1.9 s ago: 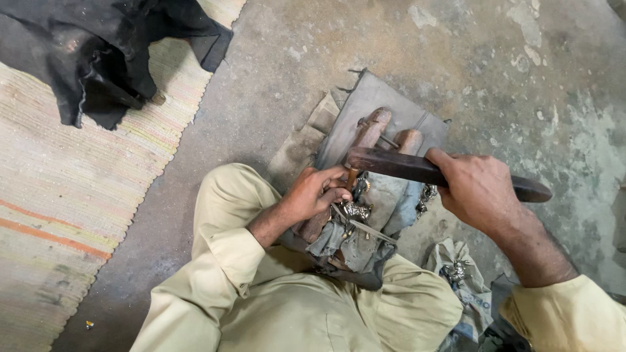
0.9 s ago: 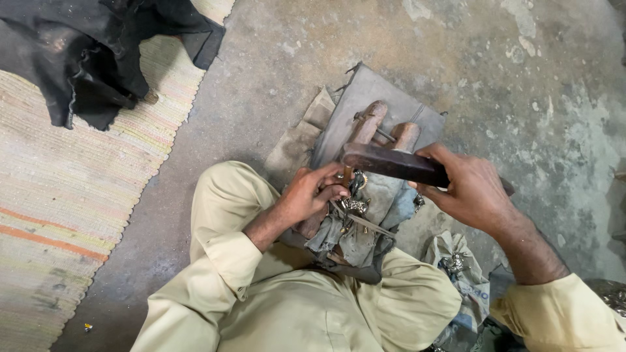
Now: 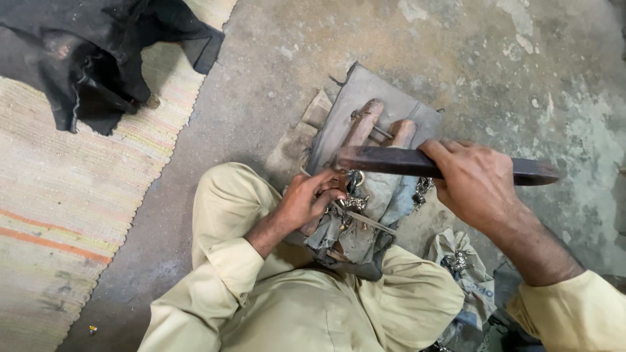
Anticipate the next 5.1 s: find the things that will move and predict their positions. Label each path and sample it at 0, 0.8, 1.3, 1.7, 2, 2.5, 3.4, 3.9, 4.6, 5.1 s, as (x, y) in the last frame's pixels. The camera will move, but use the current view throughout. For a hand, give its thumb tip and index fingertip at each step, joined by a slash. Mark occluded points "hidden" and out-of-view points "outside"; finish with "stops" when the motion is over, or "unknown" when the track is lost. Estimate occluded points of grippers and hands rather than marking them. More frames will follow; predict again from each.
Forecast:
dark wooden striking stick: (448, 165) (438, 153) (446, 168) (443, 175) (438, 171) (438, 170) (445, 183) (448, 190) (460, 214) (464, 210)
small brown chisel: (342, 181) (343, 187) (342, 192) (340, 190) (340, 188) (333, 191) (340, 192) (344, 198) hidden hidden
left hand: (336, 190)/(343, 173) (334, 194)/(343, 175) (330, 195)/(340, 182) (337, 198)/(339, 182) (339, 198)/(338, 182) (337, 200)/(336, 185) (342, 202)/(340, 188) (347, 205)/(345, 192) (342, 214)/(353, 200) (349, 207)/(353, 195)
right hand: (441, 173)/(428, 150) (441, 170)/(440, 151) (441, 180)/(439, 157) (439, 180)/(435, 161) (435, 186)/(436, 163) (439, 185)/(438, 158) (447, 194)/(444, 169) (447, 202)/(454, 180) (454, 215)/(447, 201) (460, 217)/(454, 194)

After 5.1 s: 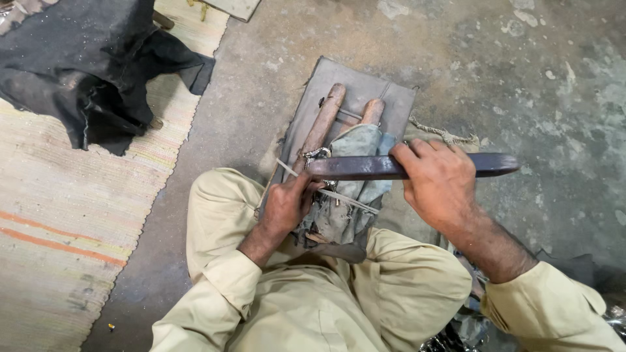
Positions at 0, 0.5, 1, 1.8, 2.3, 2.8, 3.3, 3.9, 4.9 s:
dark wooden striking stick: (413, 166) (401, 156) (417, 161) (387, 145) (391, 124) (389, 122) (374, 108) (398, 132) (391, 154)
small brown chisel: hidden (314, 171) (311, 162) (306, 149) (307, 151) (307, 150) (309, 154) (311, 160) (309, 168)
left hand: (315, 185)/(314, 172) (317, 180)/(311, 167) (312, 184)/(313, 170) (311, 165)/(304, 146) (310, 163)/(304, 143) (313, 166)/(304, 149) (314, 170)/(305, 150) (316, 172)/(305, 153) (320, 178)/(310, 161)
right hand: (413, 175)/(399, 150) (405, 166)/(401, 140) (415, 165)/(402, 147) (375, 159)/(379, 134) (390, 130)/(364, 107) (391, 138)/(372, 112) (379, 127)/(377, 98) (398, 144)/(377, 119) (391, 173)/(396, 151)

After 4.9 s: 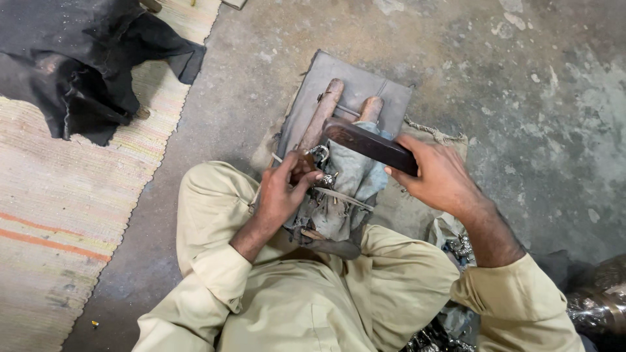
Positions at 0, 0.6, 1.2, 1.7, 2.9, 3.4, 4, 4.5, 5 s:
dark wooden striking stick: (391, 154) (423, 178) (432, 167) (428, 154) (402, 179) (348, 197) (352, 183) (375, 192) (392, 199)
small brown chisel: (307, 165) (336, 173) (338, 170) (339, 169) (290, 151) (287, 166) (281, 164) (275, 144) (321, 154)
grey holding strap: (335, 195) (335, 195) (335, 195) (335, 195) (335, 195) (316, 193) (314, 183) (321, 186) (337, 192)
left hand: (319, 175)/(309, 158) (335, 184)/(336, 168) (334, 178)/(337, 163) (339, 182)/(335, 166) (304, 165)/(294, 157) (299, 188)/(288, 159) (294, 186)/(282, 161) (284, 161)/(284, 147) (331, 166)/(324, 151)
right hand: (391, 172)/(396, 150) (417, 189)/(419, 160) (428, 180)/(429, 153) (428, 172)/(433, 146) (389, 193)/(397, 180) (332, 199)/(347, 183) (329, 197)/(351, 188) (355, 197)/(357, 199) (376, 208)/(378, 197)

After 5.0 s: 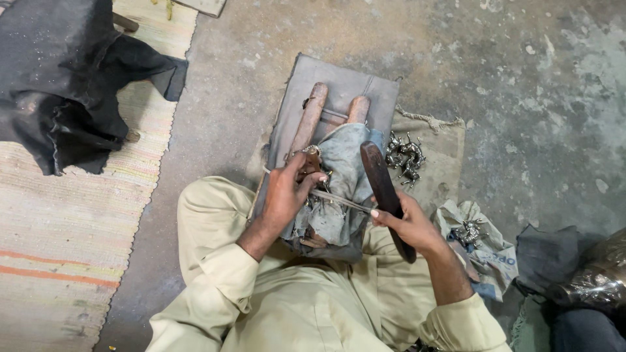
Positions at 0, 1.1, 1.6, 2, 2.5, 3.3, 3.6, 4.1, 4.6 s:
dark wooden striking stick: (387, 200) (428, 163) (428, 169) (428, 180) (426, 180) (424, 182) (419, 179) (414, 165) (418, 179)
small brown chisel: (310, 164) hidden (324, 174) hidden hidden (324, 180) (325, 177) stops
left hand: (322, 175)/(313, 161) (318, 184)/(320, 174) (311, 186)/(324, 169) (313, 187)/(326, 168) (313, 187)/(330, 170) (312, 188)/(325, 169) (309, 190)/(326, 170) (310, 187)/(322, 166) (312, 187)/(321, 169)
right hand: (373, 212)/(374, 199) (416, 170)/(403, 147) (421, 179)/(414, 154) (418, 190)/(411, 162) (420, 189)/(415, 164) (417, 188)/(413, 165) (414, 187)/(412, 163) (410, 184)/(408, 157) (411, 187)/(409, 164)

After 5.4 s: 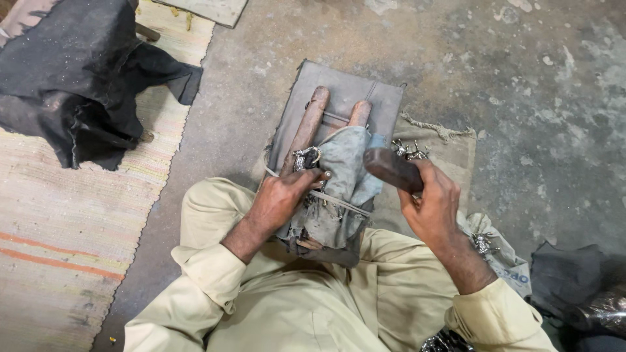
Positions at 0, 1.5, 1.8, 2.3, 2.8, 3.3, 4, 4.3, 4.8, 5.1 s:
dark wooden striking stick: (406, 176) (404, 162) (406, 161) (405, 167) (406, 172) (407, 173) (383, 182) (395, 177) (417, 205) (358, 284)
small brown chisel: (322, 178) (329, 169) (331, 170) (331, 171) (333, 171) (332, 175) (316, 168) (319, 175) (257, 151) (223, 166)
left hand: (306, 187)/(317, 170) (313, 183)/(327, 164) (310, 182)/(329, 163) (313, 180)/(330, 165) (312, 180)/(327, 167) (310, 181)/(329, 169) (313, 181)/(316, 163) (304, 186)/(318, 171) (265, 164)/(263, 149) (228, 170)/(231, 169)
right hand: (402, 186)/(401, 164) (407, 177)/(409, 156) (408, 181)/(414, 163) (404, 185)/(415, 170) (401, 190)/(412, 174) (402, 191)/(411, 178) (388, 199)/(396, 186) (399, 187)/(401, 169) (400, 216)/(410, 210) (386, 265)/(391, 253)

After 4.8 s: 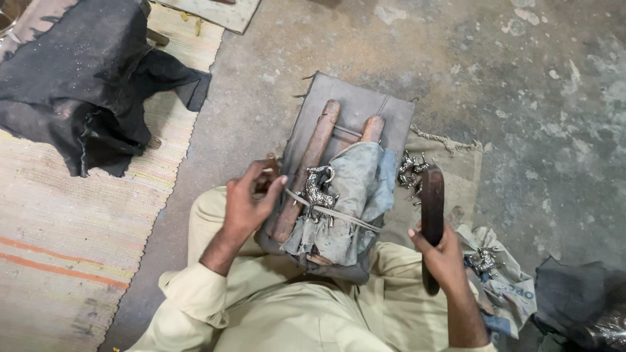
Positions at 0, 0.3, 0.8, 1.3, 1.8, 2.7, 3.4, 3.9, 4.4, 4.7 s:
dark wooden striking stick: (432, 227) (371, 306) stops
small brown chisel: (271, 166) (234, 178) (237, 177) (241, 176) (256, 200) (304, 227) (306, 221) (298, 219) (296, 217) (286, 211)
silver deer figurine: (320, 196) (320, 196) (320, 196) (320, 196) (314, 186) (332, 203) (341, 212) (385, 233) (422, 267) (470, 301)
grey holding strap: (331, 212) (331, 212) (310, 202) (296, 205) (298, 234) (326, 233) stops
left hand: (279, 179)/(277, 164) (238, 182)/(241, 181) (296, 158)/(300, 148) (263, 179)/(265, 171) (271, 207)/(271, 201) (295, 224)/(312, 214) (300, 223)/(312, 214) (305, 218)/(305, 213) (302, 216)/(304, 212) (301, 208)/(296, 207)
right hand: (410, 232)/(420, 226) (394, 280)/(399, 268) (327, 223)/(333, 208) (335, 223)/(340, 231) (322, 172)/(327, 164) (350, 230)/(353, 225) (347, 236)/(349, 229) (389, 258)/(390, 248) (417, 289)/(416, 282) (463, 324)/(465, 315)

